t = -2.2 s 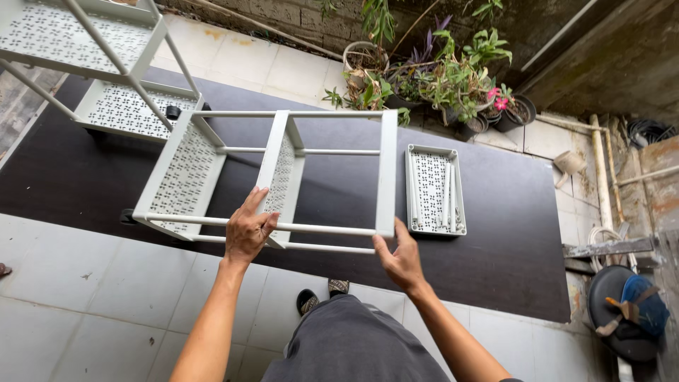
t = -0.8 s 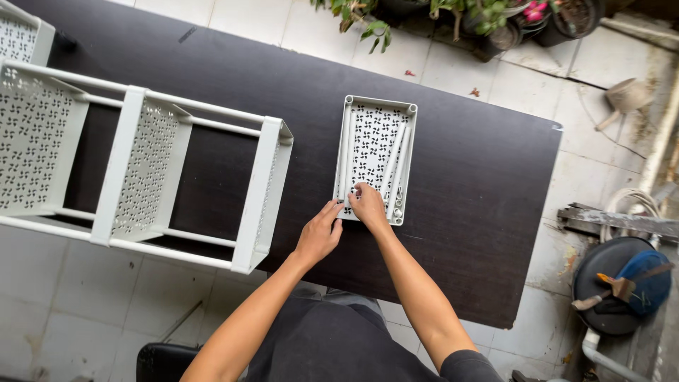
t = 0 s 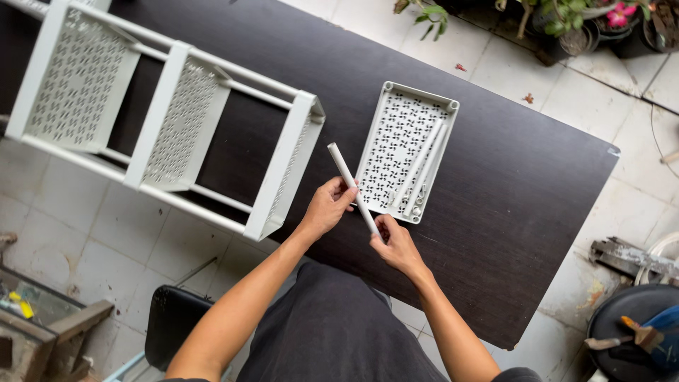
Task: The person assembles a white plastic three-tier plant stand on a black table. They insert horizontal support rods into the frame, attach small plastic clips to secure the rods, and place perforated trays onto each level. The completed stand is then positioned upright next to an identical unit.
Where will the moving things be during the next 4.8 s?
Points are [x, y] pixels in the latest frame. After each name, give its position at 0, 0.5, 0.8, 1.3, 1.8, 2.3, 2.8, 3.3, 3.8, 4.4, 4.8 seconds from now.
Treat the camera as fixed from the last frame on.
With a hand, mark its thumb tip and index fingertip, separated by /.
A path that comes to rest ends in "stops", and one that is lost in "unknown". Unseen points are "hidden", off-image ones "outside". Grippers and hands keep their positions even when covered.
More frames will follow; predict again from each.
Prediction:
white three-tier plastic rack: [170, 122] [153, 122] [177, 120] [177, 122] [174, 120] [187, 112] [164, 103] [164, 103] [164, 103] [164, 103] [141, 77]
white plastic rod: [354, 192] [313, 240] [310, 252] [314, 255] [314, 257] [333, 255] [278, 232] stops
white plastic rod: [418, 162] [418, 162] [418, 162] [418, 162] [418, 162] [418, 162] [418, 162] [418, 162] [438, 171] [348, 129] [309, 101]
white perforated tray: [406, 153] [406, 153] [406, 153] [406, 153] [406, 153] [406, 153] [412, 160] [428, 172] [438, 171] stops
left hand: [355, 189]/[358, 184] [265, 252]/[264, 201] [268, 242]/[287, 215] [275, 248]/[275, 223] [274, 241]/[274, 225] [295, 251]/[295, 222] [370, 214]/[374, 182] [384, 215]/[396, 189] [425, 194]/[424, 185] [343, 109]/[348, 115] [261, 85]/[260, 56]
right hand: [373, 235]/[376, 226] [348, 257]/[349, 248] [341, 269]/[342, 259] [342, 275]/[343, 265] [345, 272]/[343, 273] [363, 254]/[360, 252] [395, 227]/[399, 225] [406, 237]/[411, 234] [415, 206]/[424, 211] [365, 168]/[371, 165] [340, 134]/[341, 123]

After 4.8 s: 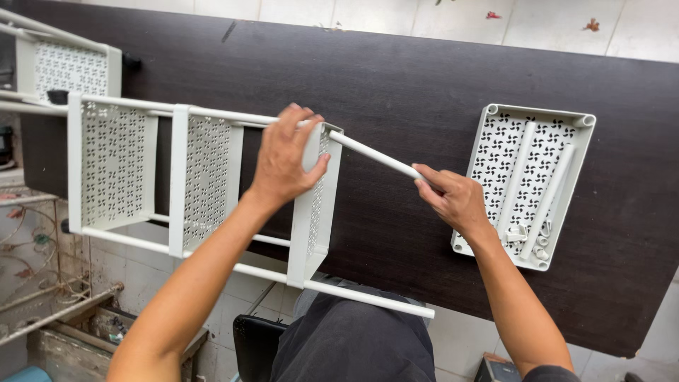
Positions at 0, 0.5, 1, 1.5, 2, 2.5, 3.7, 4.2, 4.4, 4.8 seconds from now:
white three-tier plastic rack: [198, 180] [196, 168] [193, 160] [194, 152] [192, 144] [190, 141] [165, 207] [164, 206] [164, 219] [138, 258]
white plastic rod: [368, 299] [368, 299] [368, 299] [368, 299] [368, 299] [368, 299] [333, 305] [331, 292] [334, 308] [344, 297]
white plastic rod: [379, 156] [365, 137] [366, 130] [366, 119] [368, 93] [366, 90] [346, 185] stops
left hand: [324, 154]/[319, 124] [314, 146]/[311, 124] [314, 142]/[312, 119] [316, 136]/[314, 112] [316, 133]/[313, 112] [319, 134]/[313, 120] [292, 292]/[269, 258] [295, 284]/[286, 251] [293, 298]/[287, 260] [290, 293]/[281, 251]
right hand: [419, 181]/[416, 167] [409, 164]/[404, 151] [407, 163]/[402, 150] [409, 155]/[403, 141] [417, 141]/[415, 121] [413, 135]/[416, 133] [371, 334]/[344, 301] [380, 306]/[343, 289] [388, 321]/[349, 303] [427, 307]/[363, 289]

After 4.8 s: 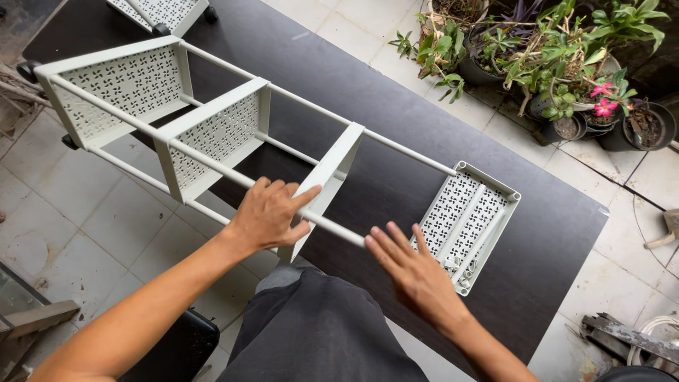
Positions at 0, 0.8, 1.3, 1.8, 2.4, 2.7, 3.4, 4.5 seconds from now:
white three-tier plastic rack: [212, 138] [218, 86] [222, 77] [220, 77] [186, 96] [172, 67] [186, 77] [250, 109]
white plastic rod: [352, 237] [392, 124] stops
white plastic rod: [460, 224] [460, 224] [460, 224] [460, 224] [460, 224] [460, 224] [460, 224] [446, 230]
left hand: [308, 222]/[318, 186] [333, 126]/[336, 86] [239, 139]/[232, 109] [223, 104]/[231, 98] [202, 95]/[210, 77] [205, 77]/[211, 38] [223, 69]/[230, 40] [428, 225]/[436, 218]
right hand: [405, 270]/[370, 235] [307, 200]/[308, 159] [312, 162]/[321, 147] [331, 152]/[340, 114] [318, 134]/[324, 104] [316, 91]/[319, 70] [316, 75]/[324, 70] [442, 241]/[456, 239]

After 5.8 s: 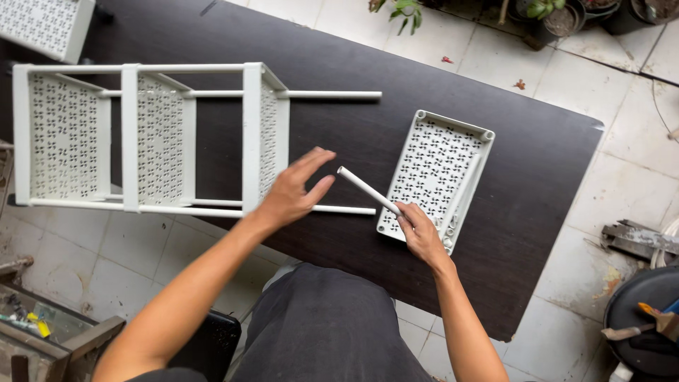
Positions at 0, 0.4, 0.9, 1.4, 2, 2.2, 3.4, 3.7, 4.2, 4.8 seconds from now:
white three-tier plastic rack: [152, 138] [152, 125] [150, 127] [155, 121] [151, 123] [146, 135] [149, 148] stops
white plastic rod: [373, 193] [314, 217] [321, 216] [317, 214] [305, 220] [286, 242] [305, 251] stops
white plastic rod: [460, 197] [460, 197] [460, 197] [460, 197] [460, 197] [460, 197] [481, 184] [468, 162] [393, 156] [321, 138]
left hand: [331, 181]/[332, 154] [273, 224]/[283, 178] [281, 218]/[278, 188] [281, 216]/[275, 188] [266, 221]/[267, 193] [253, 243]/[258, 206] [471, 194]/[468, 193] [473, 171]/[466, 174] [396, 157]/[404, 143] [318, 143]/[328, 121]
right hand: [399, 218]/[395, 205] [333, 227]/[341, 222] [337, 220]/[357, 223] [326, 219]/[353, 225] [315, 222]/[339, 236] [301, 244]/[316, 252] [470, 206]/[477, 199] [465, 186]/[473, 182] [393, 168]/[398, 156] [316, 133]/[322, 113]

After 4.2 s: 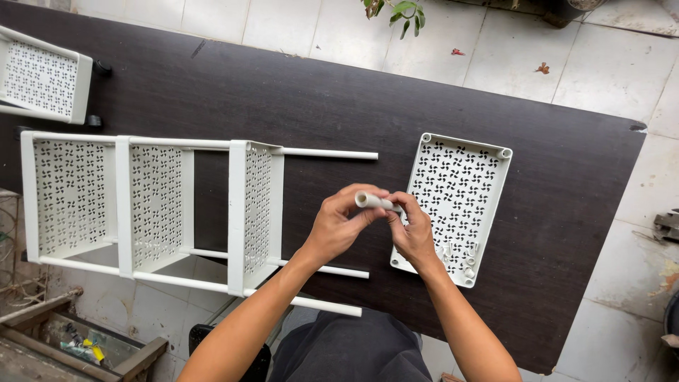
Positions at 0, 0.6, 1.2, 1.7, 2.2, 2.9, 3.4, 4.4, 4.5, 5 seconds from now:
white three-tier plastic rack: [149, 207] [149, 207] [157, 202] [148, 196] [140, 191] [150, 201] [163, 218] stops
white plastic rod: [380, 203] [300, 195] [301, 139] [294, 135] [289, 142] [318, 157] stops
small white plastic cap: hidden hidden hidden hidden hidden hidden hidden [494, 288] [493, 291] [499, 305]
left hand: [380, 211]/[387, 195] [296, 206]/[301, 187] [255, 154]/[257, 136] [250, 146]/[250, 131] [245, 145]/[243, 137] [269, 166]/[265, 142] [430, 279]/[430, 266] [474, 268]/[473, 263] [474, 269]/[473, 264] [474, 284]/[471, 280]
right hand: [385, 210]/[389, 197] [301, 183]/[303, 164] [342, 141]/[326, 135] [322, 134]/[337, 132] [310, 144]/[330, 157] [366, 186]/[372, 167] [479, 282]/[484, 265] [483, 279]/[483, 268] [484, 282]/[484, 270] [484, 295]/[485, 285]

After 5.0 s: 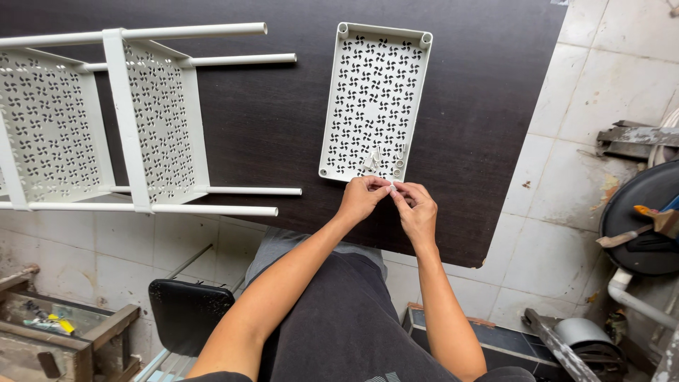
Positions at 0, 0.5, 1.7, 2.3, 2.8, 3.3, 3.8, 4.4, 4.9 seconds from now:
small white plastic cap: [393, 187] [399, 186] [402, 177] hidden hidden [397, 164] [397, 164] hidden hidden
small white plastic cap: hidden hidden hidden [397, 156] [392, 138] [410, 75] [415, 46] [418, 36] [419, 40]
left hand: [389, 188]/[389, 185] [392, 187]/[391, 184] [395, 183]/[392, 182] [391, 161]/[394, 155] [386, 145]/[388, 141] [404, 78]/[404, 69] [409, 50]/[410, 46] [414, 36]/[414, 35] [416, 35]/[414, 41]
right hand: [393, 192]/[395, 183] [399, 188]/[400, 182] [399, 184]/[401, 182] [397, 162]/[400, 153] [395, 144]/[399, 131] [411, 79]/[414, 71] [418, 49]/[419, 43] [421, 35]/[419, 37] [423, 37]/[422, 43]

